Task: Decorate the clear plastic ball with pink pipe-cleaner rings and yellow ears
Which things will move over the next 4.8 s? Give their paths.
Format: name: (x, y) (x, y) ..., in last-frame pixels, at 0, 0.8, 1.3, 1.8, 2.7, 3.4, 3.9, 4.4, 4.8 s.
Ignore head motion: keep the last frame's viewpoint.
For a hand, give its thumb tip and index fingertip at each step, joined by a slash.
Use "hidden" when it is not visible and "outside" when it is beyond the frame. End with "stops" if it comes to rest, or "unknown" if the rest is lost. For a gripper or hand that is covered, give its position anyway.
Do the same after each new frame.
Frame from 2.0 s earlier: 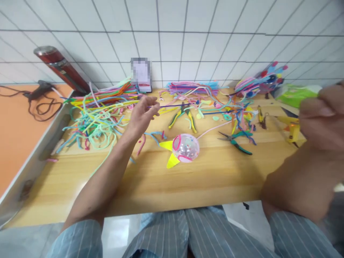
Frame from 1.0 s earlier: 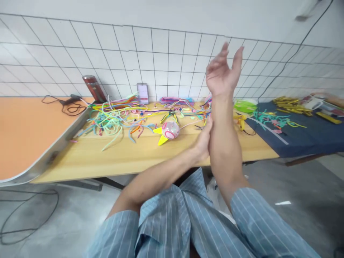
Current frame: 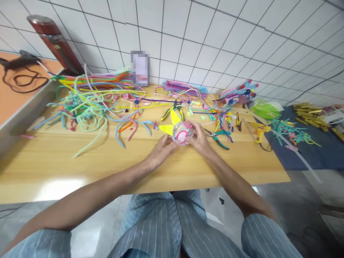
clear plastic ball with pink rings and yellow ears: (182, 133) (179, 129) (179, 130) (178, 130) (179, 130) (178, 131) (172, 135) (179, 137) (178, 137)
small light blue pipe-cleaner piece: (156, 126) (156, 126) (156, 126) (156, 126) (156, 126) (156, 126) (152, 125) (149, 124) (147, 123)
left hand: (180, 141)/(177, 140) (180, 137)/(176, 126) (177, 134)/(175, 127) unknown
right hand: (185, 137)/(187, 122) (183, 139)/(187, 124) (182, 140)/(187, 124) (182, 140)/(186, 124) (184, 138)/(188, 125) (182, 140)/(187, 125) (190, 132)/(185, 128) (195, 128)/(191, 129) (194, 130)/(189, 128)

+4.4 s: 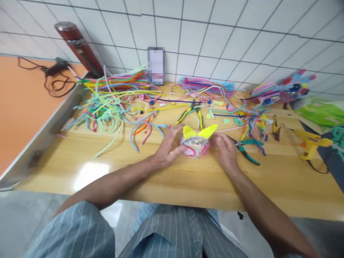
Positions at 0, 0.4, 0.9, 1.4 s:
small light blue pipe-cleaner piece: (163, 127) (160, 126) (159, 114) hidden
left hand: (184, 146)/(184, 129) (160, 123)/(162, 122) (155, 108)/(157, 112) unknown

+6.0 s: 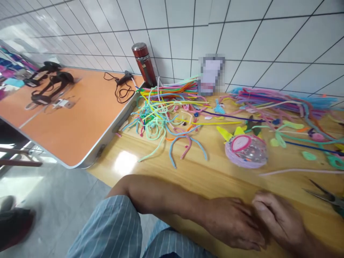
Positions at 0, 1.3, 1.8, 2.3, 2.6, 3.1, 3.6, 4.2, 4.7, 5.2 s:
pale pink pipe cleaner: (159, 90) (159, 90) (161, 87) (148, 58) (133, 25) (194, 102) (251, 186) (238, 168) (235, 166) (247, 171)
left hand: (260, 253)/(257, 246) (159, 90)/(156, 93) (161, 88)/(158, 90) unknown
right hand: (257, 199)/(252, 205) (243, 185)/(240, 189) (245, 188)/(247, 198) (241, 183)/(233, 183) (245, 186)/(245, 195) (256, 180)/(249, 181) (298, 206)/(270, 202) (281, 204)/(262, 204) (282, 204)/(262, 205) (246, 199)/(233, 193)

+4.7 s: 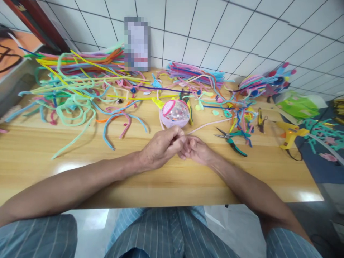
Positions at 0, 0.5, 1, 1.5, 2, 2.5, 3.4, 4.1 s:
clear plastic ball with pink rings and yellow ears: (175, 114) (175, 114) (175, 114) (175, 114) (175, 114) (178, 115) (180, 123) (176, 125)
pale pink pipe cleaner: (162, 125) (167, 124) (166, 125) (140, 141) (174, 97) (196, 104) (229, 114) (220, 116)
left hand: (185, 140)/(180, 145) (172, 128)/(174, 134) (166, 113)/(155, 115) (141, 77)/(135, 77) (134, 88)/(134, 90) (176, 116)/(169, 96) (180, 136)/(177, 113) (173, 134)/(175, 112)
right hand: (193, 141)/(189, 151) (178, 151)/(170, 151) (174, 144)/(178, 142) (168, 158)/(165, 158) (203, 129)/(199, 129) unknown

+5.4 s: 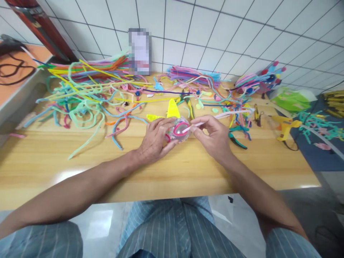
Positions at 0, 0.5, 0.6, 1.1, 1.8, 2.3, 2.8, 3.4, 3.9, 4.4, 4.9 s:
pale pink pipe cleaner: (216, 118) (210, 116) (210, 117) (213, 117) (210, 128) (208, 129) (208, 129) (204, 123) (198, 123) (195, 123) (194, 124)
left hand: (176, 141)/(176, 126) (177, 142)/(177, 131) (177, 142)/(177, 133) (175, 141)/(177, 135) (176, 142)/(177, 134) (176, 141)/(176, 134) (175, 141)/(176, 133) (182, 141)/(170, 125) (186, 143)/(171, 126) (182, 140)/(170, 117) (181, 139)/(170, 117)
right hand: (191, 126)/(190, 125) (185, 128)/(183, 127) (185, 128)/(183, 127) (189, 125)/(190, 123) (191, 125)/(189, 125) (192, 126)/(191, 128) (194, 125)/(191, 126) (198, 122)/(196, 122) (196, 124)/(195, 124) (195, 124)/(194, 124) (194, 126)/(193, 126)

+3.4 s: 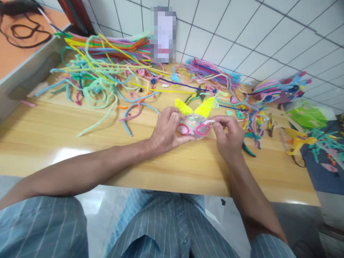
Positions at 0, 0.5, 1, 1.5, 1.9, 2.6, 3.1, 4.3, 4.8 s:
clear plastic ball with pink rings and yellow ears: (193, 127) (195, 126) (191, 123) (190, 123) (189, 123) (183, 127) (188, 129) (190, 130) (193, 128)
pale pink pipe cleaner: (221, 123) (215, 122) (211, 122) (209, 123) (209, 123) (214, 130) (232, 109) (215, 114) (215, 114)
yellow hot glue gun: (299, 140) (299, 140) (299, 140) (299, 140) (299, 140) (299, 140) (299, 140) hidden (333, 126)
left hand: (193, 138)/(184, 120) (196, 140)/(183, 120) (193, 137)/(185, 111) (192, 136)/(185, 111) (192, 136)/(183, 111) (183, 113)/(180, 112) (189, 144)/(192, 116) (187, 145)/(193, 115) (192, 144)/(197, 115)
right hand: (214, 122)/(211, 121) (212, 123)/(210, 123) (210, 123)/(208, 123) (208, 124)/(206, 124) (208, 124)/(207, 124) (207, 130)/(204, 130) (234, 107)/(227, 110) unknown

